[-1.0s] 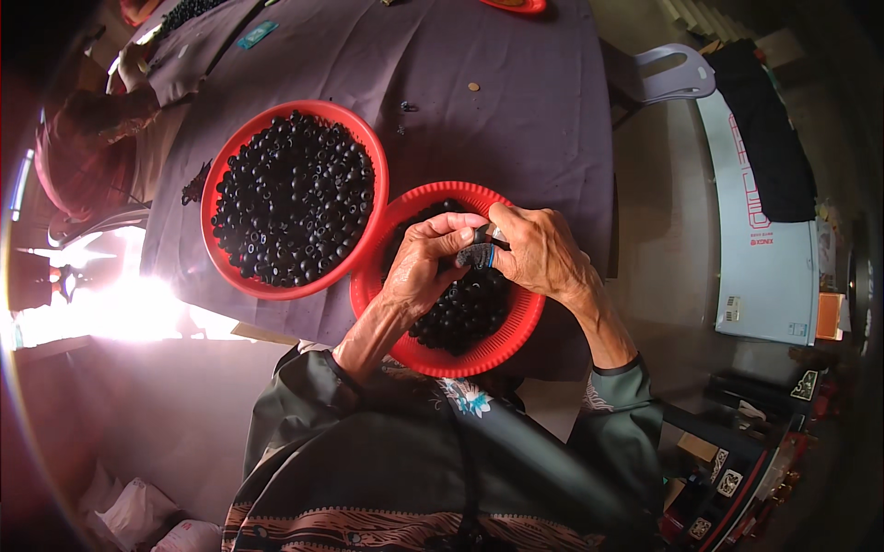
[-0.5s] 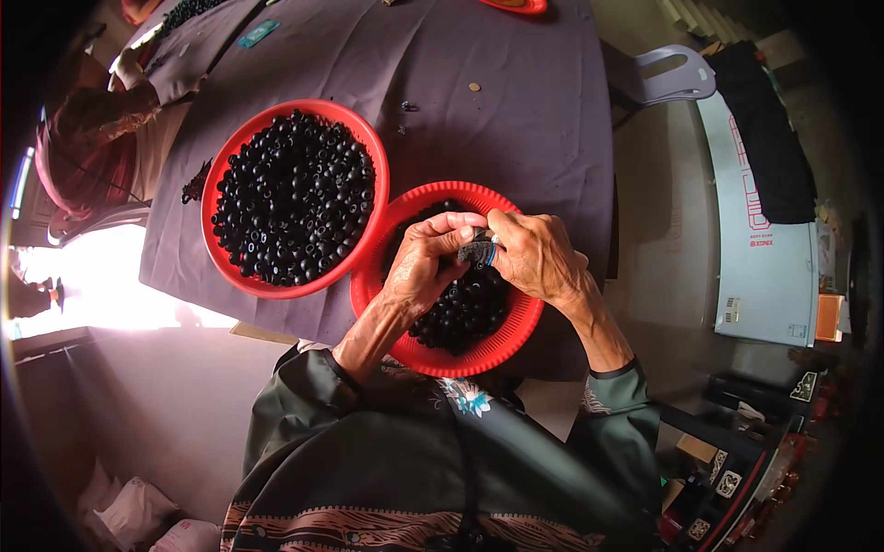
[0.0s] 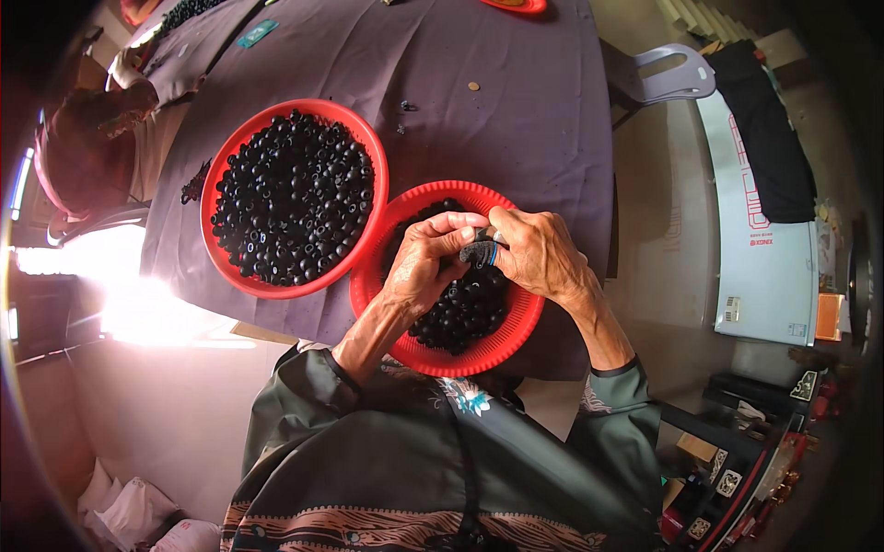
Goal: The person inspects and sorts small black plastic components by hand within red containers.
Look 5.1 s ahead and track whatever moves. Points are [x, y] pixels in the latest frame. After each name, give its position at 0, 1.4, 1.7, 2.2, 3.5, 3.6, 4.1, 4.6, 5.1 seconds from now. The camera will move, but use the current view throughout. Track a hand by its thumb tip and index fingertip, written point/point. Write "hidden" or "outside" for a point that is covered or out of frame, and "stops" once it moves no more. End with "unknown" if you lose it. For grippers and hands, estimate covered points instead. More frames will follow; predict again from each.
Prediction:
small black plastic component: [481, 235] [464, 224] [471, 224] [481, 231] stops
left hand: [473, 229]/[479, 223] [449, 207]/[470, 206] [452, 219]/[471, 211] [465, 222]/[482, 222] [462, 224]/[476, 224] stops
right hand: [477, 243]/[504, 233] [493, 247]/[513, 235] [492, 240]/[506, 230] [480, 242]/[505, 232] [474, 240]/[504, 228] [472, 243]/[504, 231] [476, 239]/[501, 232] [482, 241]/[501, 230] [503, 237]/[488, 222]

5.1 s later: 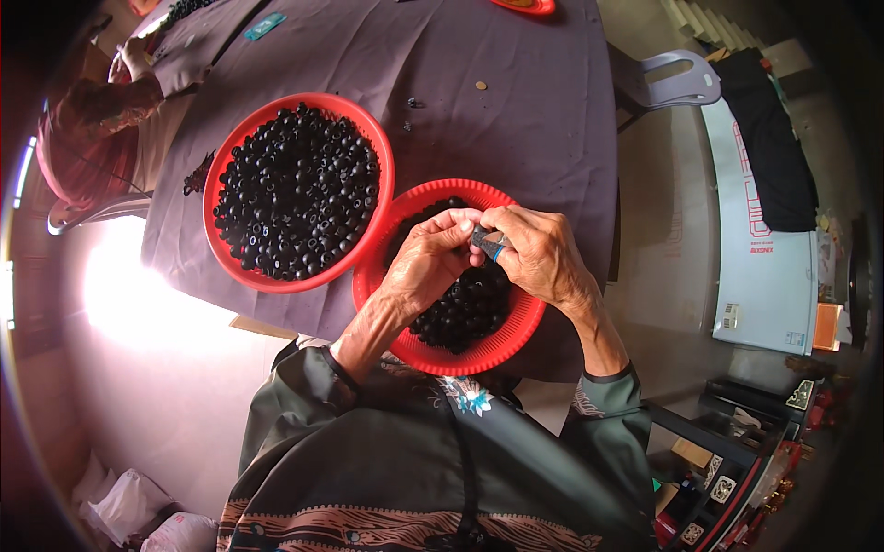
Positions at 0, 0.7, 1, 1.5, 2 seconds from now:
small metal trimming blade: [493, 236] [496, 238] [498, 239] [511, 227] [495, 234]
right hand: [506, 237]/[492, 221] [512, 241]/[490, 220] [513, 244]/[491, 221] [504, 241]/[514, 226] [476, 247]/[508, 231]

